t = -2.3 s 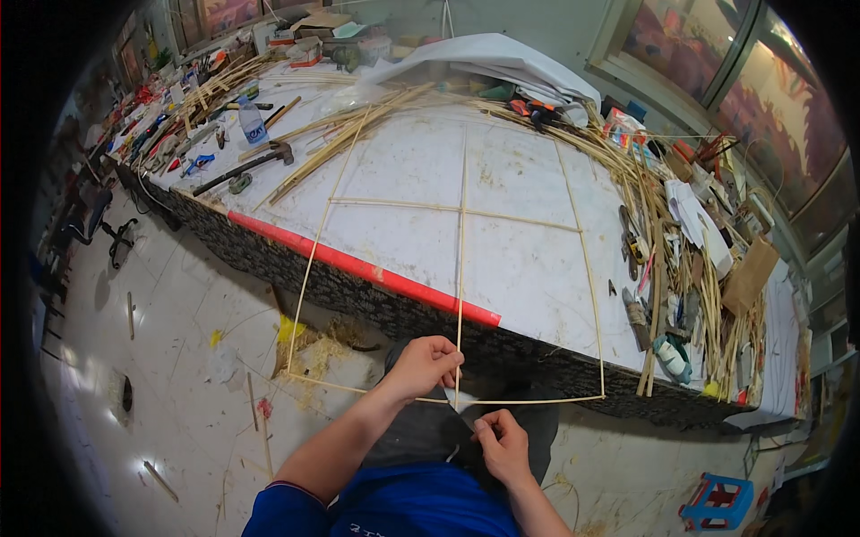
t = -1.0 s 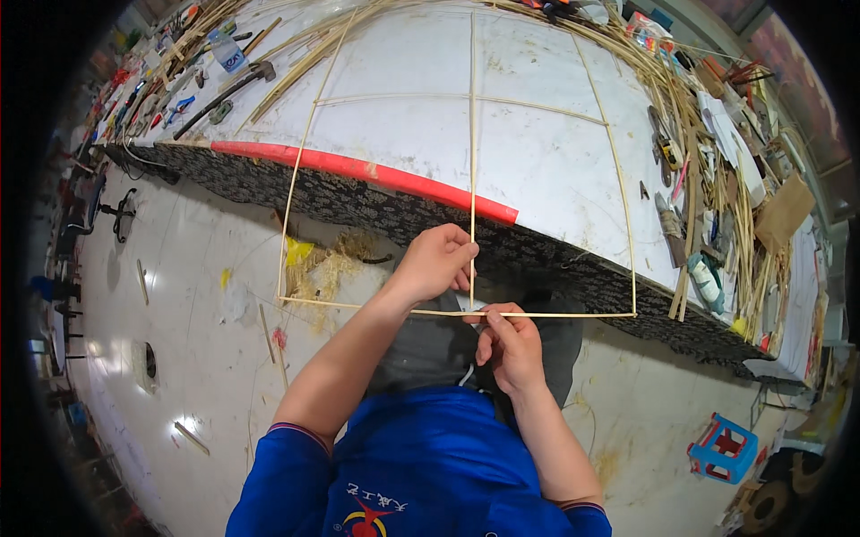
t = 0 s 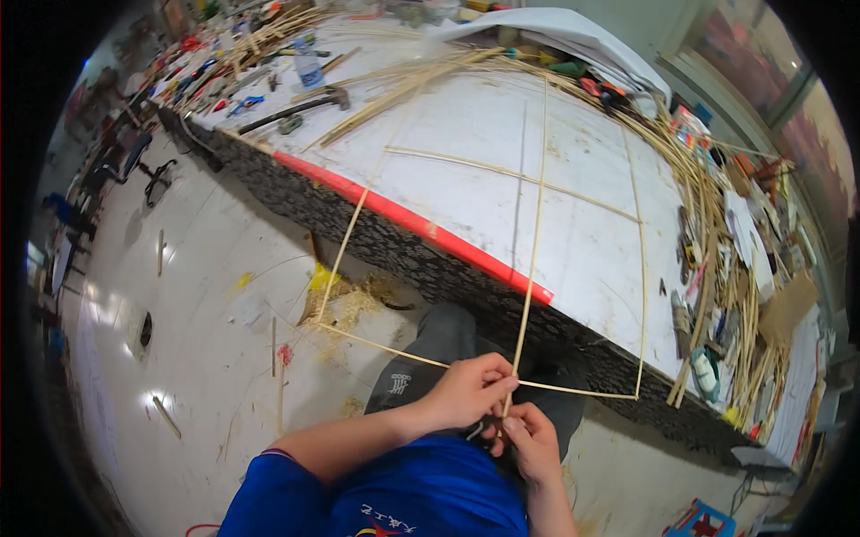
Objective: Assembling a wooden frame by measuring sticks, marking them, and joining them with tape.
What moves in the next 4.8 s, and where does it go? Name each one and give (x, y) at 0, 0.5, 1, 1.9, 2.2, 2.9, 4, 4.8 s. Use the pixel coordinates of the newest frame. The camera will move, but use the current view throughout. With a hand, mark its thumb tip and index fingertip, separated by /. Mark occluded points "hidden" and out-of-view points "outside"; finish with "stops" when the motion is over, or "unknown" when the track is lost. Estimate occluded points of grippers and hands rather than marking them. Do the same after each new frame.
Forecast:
long thin bamboo stick: (537, 231) (569, 294) (572, 365) (525, 240) (528, 239) (527, 246) (520, 250) (519, 248)
rectangular bamboo frame: (500, 226) (500, 226) (510, 225) (512, 227) (523, 232) (517, 236) (509, 236) (509, 235)
left hand: (514, 381)/(513, 381) (503, 187)/(497, 180) (492, 170)/(493, 168) (503, 173)/(499, 170) (527, 223)/(521, 220) (508, 368)/(502, 368) (499, 355)/(494, 357) (499, 355)/(495, 358)
right hand: (508, 418)/(497, 420) (581, 496)/(580, 491) outside (511, 405)/(507, 405) (504, 396)/(502, 395) (510, 388)/(504, 392) (522, 383)/(510, 386) (515, 377)/(501, 382)

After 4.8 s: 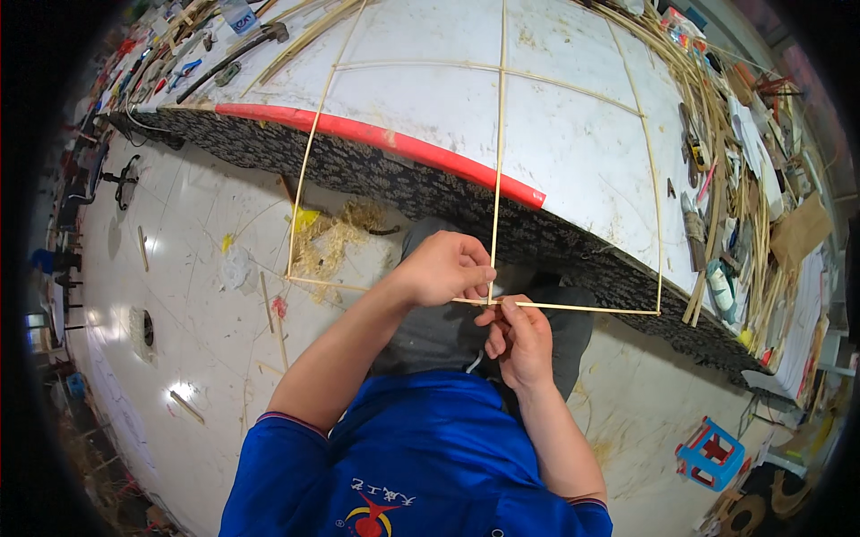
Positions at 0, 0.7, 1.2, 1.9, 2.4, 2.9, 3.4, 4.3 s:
long thin bamboo stick: (500, 145) (497, 135) (485, 130) (499, 121) (504, 119) (504, 124) (506, 135) (504, 143)
left hand: (491, 274)/(487, 277) (490, 274)/(485, 277) (490, 275)/(483, 277) (502, 274)/(496, 279) (502, 274)/(496, 277) (496, 274)/(490, 273) (479, 250)/(475, 242) (502, 331)/(486, 341)
right hand: (512, 297)/(496, 305) (493, 302)/(491, 304) (491, 296)/(489, 300) (501, 296)/(501, 300) (500, 296)/(499, 299) (502, 300)/(502, 304) (519, 299)/(507, 306) (656, 238)/(660, 231)

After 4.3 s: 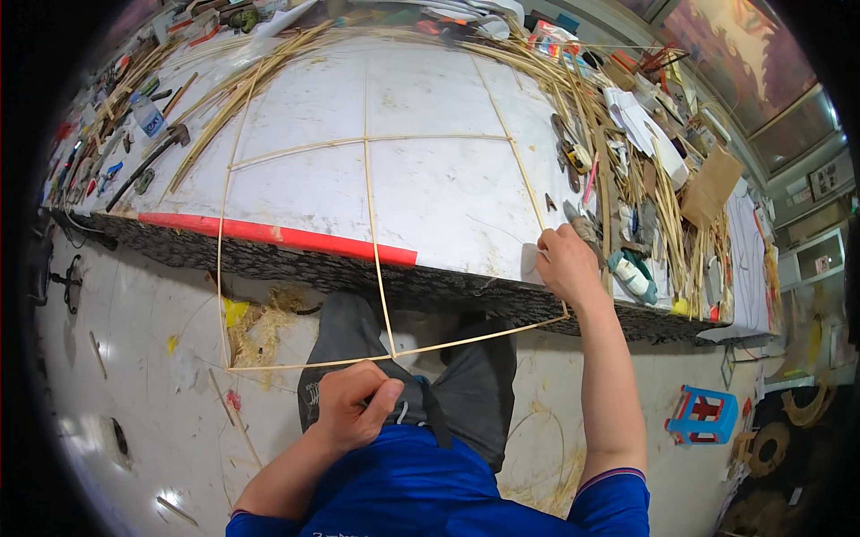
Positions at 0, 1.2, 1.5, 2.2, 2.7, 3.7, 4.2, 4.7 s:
short thin binding wire: hidden (398, 317) (389, 327) (399, 335) (401, 318) (398, 313) (397, 315) (400, 330)
left hand: (398, 382)/(387, 394) (380, 404)/(375, 414) (357, 383)/(356, 386) (392, 345)/(400, 338) (396, 328)/(404, 330) (390, 331)/(400, 327) (396, 338)/(405, 336) (391, 339)/(400, 349)
right hand: (543, 254)/(547, 245) (465, 326)/(466, 321) (417, 328)/(421, 324) (416, 317)/(418, 310) (397, 306)/(397, 296) (406, 311)/(406, 306) (407, 311)/(406, 304) (411, 316)/(413, 309)

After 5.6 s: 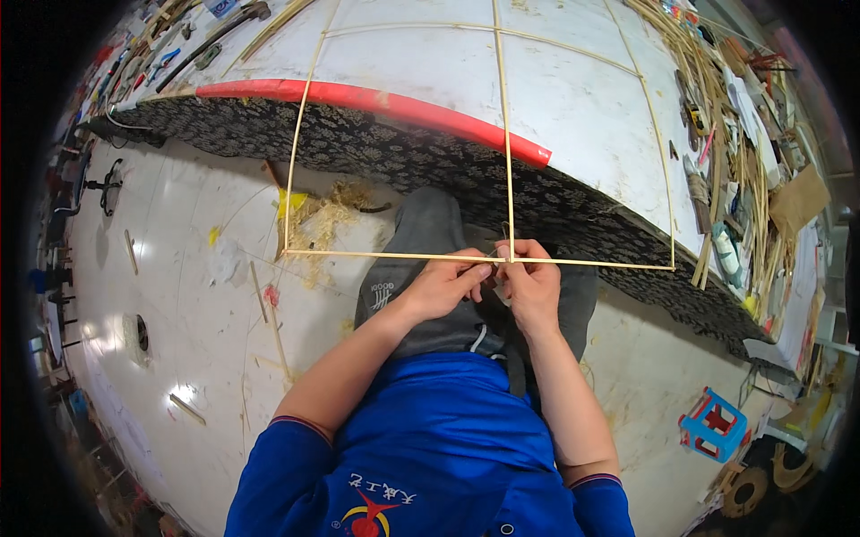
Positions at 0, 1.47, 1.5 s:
right hand: (500, 254)/(498, 244) (539, 257)/(544, 247) (535, 257)/(538, 246)

